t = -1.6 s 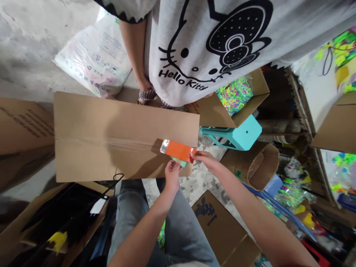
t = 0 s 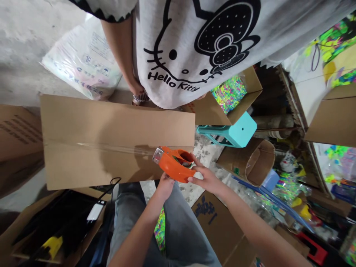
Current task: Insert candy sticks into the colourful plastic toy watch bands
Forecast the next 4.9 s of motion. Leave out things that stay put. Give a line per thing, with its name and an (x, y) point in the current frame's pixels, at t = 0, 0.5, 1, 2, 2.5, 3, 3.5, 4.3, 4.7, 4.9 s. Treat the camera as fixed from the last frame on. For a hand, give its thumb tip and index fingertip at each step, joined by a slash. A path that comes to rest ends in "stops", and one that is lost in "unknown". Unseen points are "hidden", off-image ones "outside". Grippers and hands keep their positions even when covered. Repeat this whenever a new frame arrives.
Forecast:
orange tape dispenser: (175, 164) (174, 161) (172, 162) (174, 161) (174, 163) (171, 165) (170, 166) (171, 165) (168, 166) (168, 167)
green tape roll: (177, 161) (177, 158) (177, 160) (175, 163) (175, 164) (173, 169) (172, 171) (174, 170) (176, 166) (176, 167)
left hand: (178, 175)/(174, 169) (176, 170)/(177, 166) (178, 166)/(178, 163) (177, 169)/(177, 166) (177, 169)/(179, 166) unknown
right hand: (187, 177)/(186, 176) (185, 177)/(181, 176) (183, 178)/(178, 173) (182, 179)/(177, 174) (183, 180)/(181, 178) (187, 177)/(180, 178) (188, 176)/(186, 175) (186, 177)/(185, 177) (183, 177)/(181, 172) (177, 178)/(183, 172)

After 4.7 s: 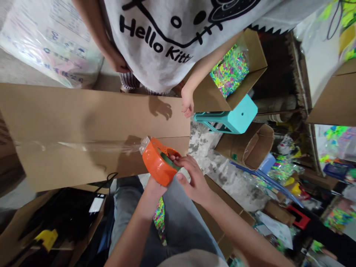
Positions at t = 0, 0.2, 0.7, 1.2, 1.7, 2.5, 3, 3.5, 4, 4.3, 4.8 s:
orange tape dispenser: (160, 161) (159, 162) (162, 158) (163, 151) (164, 145) (166, 145) (202, 143) (205, 141) (200, 144) (197, 146) (199, 143)
green tape roll: (169, 161) (169, 162) (164, 169) hidden hidden hidden (210, 152) (209, 153) (207, 153) (204, 153) (200, 152)
left hand: (166, 163)/(167, 158) (168, 162)/(168, 156) (167, 170)/(176, 159) (180, 158)/(186, 154) (117, 155)/(119, 148) (93, 139)/(76, 131) (95, 138)/(77, 129) unknown
right hand: (175, 173)/(174, 168) (169, 174)/(176, 167) (182, 162)/(184, 162) (166, 156)/(178, 151) (164, 151)/(169, 146) (162, 148)/(174, 147) (201, 144)/(208, 144) (204, 144)/(208, 142) (200, 147)/(204, 145) (197, 147)/(201, 148) (201, 146)/(196, 140)

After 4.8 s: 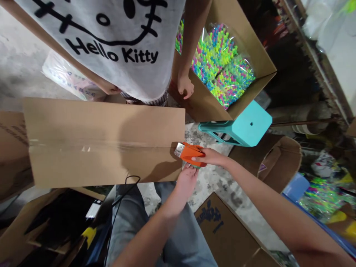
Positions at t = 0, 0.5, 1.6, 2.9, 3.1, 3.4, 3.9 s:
orange tape dispenser: (191, 154) (192, 153) (202, 147) (199, 145) (197, 145) (202, 146) (205, 147)
green tape roll: (191, 165) (195, 163) (210, 157) hidden hidden hidden hidden
left hand: (195, 169)/(193, 163) (193, 167)/(190, 161) (126, 150)/(117, 140) (156, 149)/(153, 138) (176, 144)/(177, 135) (178, 139)/(179, 130) (179, 139)/(178, 129)
right hand: (191, 158)/(190, 151) (192, 155)/(199, 157) (203, 151)/(211, 152) (198, 148)/(202, 146) (197, 147)/(202, 146) (204, 149)/(207, 148) (208, 150)/(209, 150)

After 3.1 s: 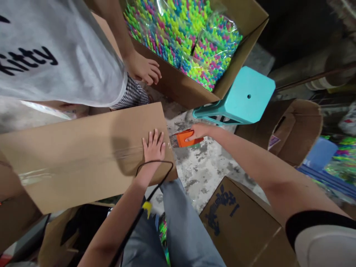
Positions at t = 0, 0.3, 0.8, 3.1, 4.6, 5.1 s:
orange tape dispenser: (186, 139) (192, 139) (195, 139) (176, 138) hidden hidden
left hand: (162, 144)/(161, 134) (163, 139)/(161, 128) (164, 138)/(160, 128) (165, 138)/(163, 126) unknown
right hand: (187, 141)/(193, 138) (194, 142)/(200, 140) (198, 143)/(201, 142) (172, 144)/(176, 141) unknown

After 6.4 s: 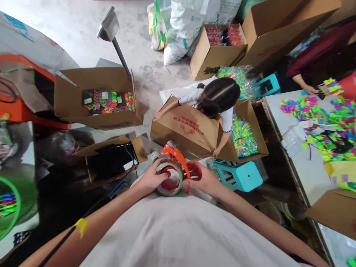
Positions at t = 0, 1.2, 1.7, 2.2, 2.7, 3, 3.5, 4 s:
orange tape dispenser: (179, 161) (178, 149) (175, 157) (169, 155) (170, 156) (168, 156) (164, 157) (151, 155)
green tape roll: (169, 178) (172, 164) (169, 171) (166, 176) (166, 176) (166, 179) (160, 176) (144, 168)
left hand: (169, 173)/(169, 161) (164, 161)/(167, 153) (166, 170)/(166, 154) (163, 169)/(164, 158) (156, 166)/(160, 164) (155, 168)/(159, 165) (149, 166)/(153, 161) (147, 159)/(142, 158)
right hand: (182, 183)/(184, 166) (177, 172)/(182, 155) (177, 184)/(180, 154) (176, 183)/(178, 158) (180, 172)/(182, 159) (179, 172)/(182, 161) (171, 160)/(174, 167) (155, 152)/(156, 158)

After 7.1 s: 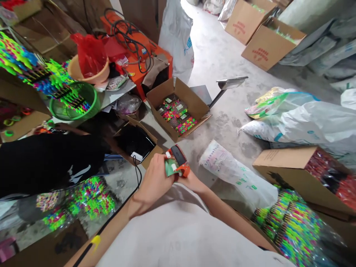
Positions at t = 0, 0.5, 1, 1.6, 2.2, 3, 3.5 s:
orange tape dispenser: (179, 160) (168, 143) (159, 128) (159, 129) (157, 136) (154, 143) (153, 142)
green tape roll: (171, 167) (159, 157) (148, 146) (148, 147) (149, 151) stops
left hand: (172, 172)/(170, 161) (154, 142)/(158, 142) (146, 124)/(146, 127) (149, 130)/(147, 132) (142, 136)/(145, 140) (133, 140)/(134, 145) (130, 140)/(134, 142)

